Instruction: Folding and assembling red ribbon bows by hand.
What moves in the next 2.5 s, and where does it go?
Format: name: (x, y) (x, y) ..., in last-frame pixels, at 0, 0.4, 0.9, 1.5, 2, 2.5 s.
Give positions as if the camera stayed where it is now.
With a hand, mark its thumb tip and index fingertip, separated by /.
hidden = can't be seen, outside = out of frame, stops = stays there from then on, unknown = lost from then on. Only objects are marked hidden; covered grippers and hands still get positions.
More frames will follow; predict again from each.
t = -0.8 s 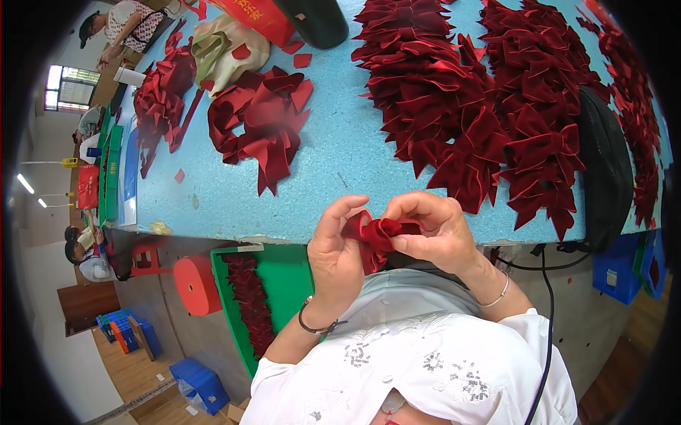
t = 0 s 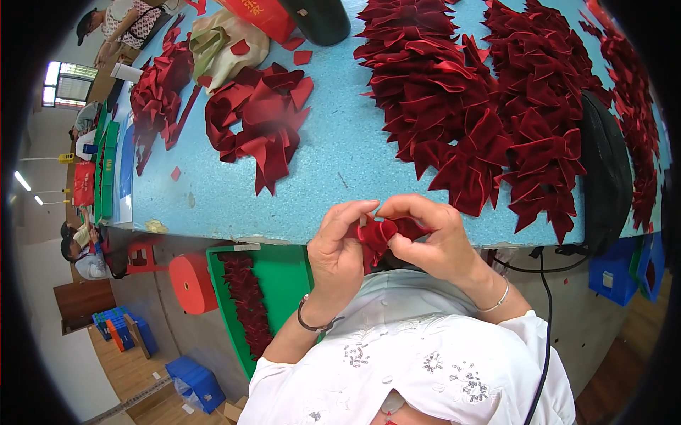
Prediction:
red velvet ribbon bow: (380, 234) (385, 220) (381, 218) (378, 221) (378, 215) (388, 218)
left hand: (351, 226)/(368, 206) (358, 229)/(378, 207) (364, 225)/(376, 215) (359, 228)/(372, 217) (354, 214)/(363, 196) (367, 219)/(365, 201)
right hand: (395, 225)/(389, 212) (400, 214)/(392, 205) (398, 205)/(390, 202) (391, 201)/(384, 209) (397, 200)/(389, 213) (411, 199)/(410, 186)

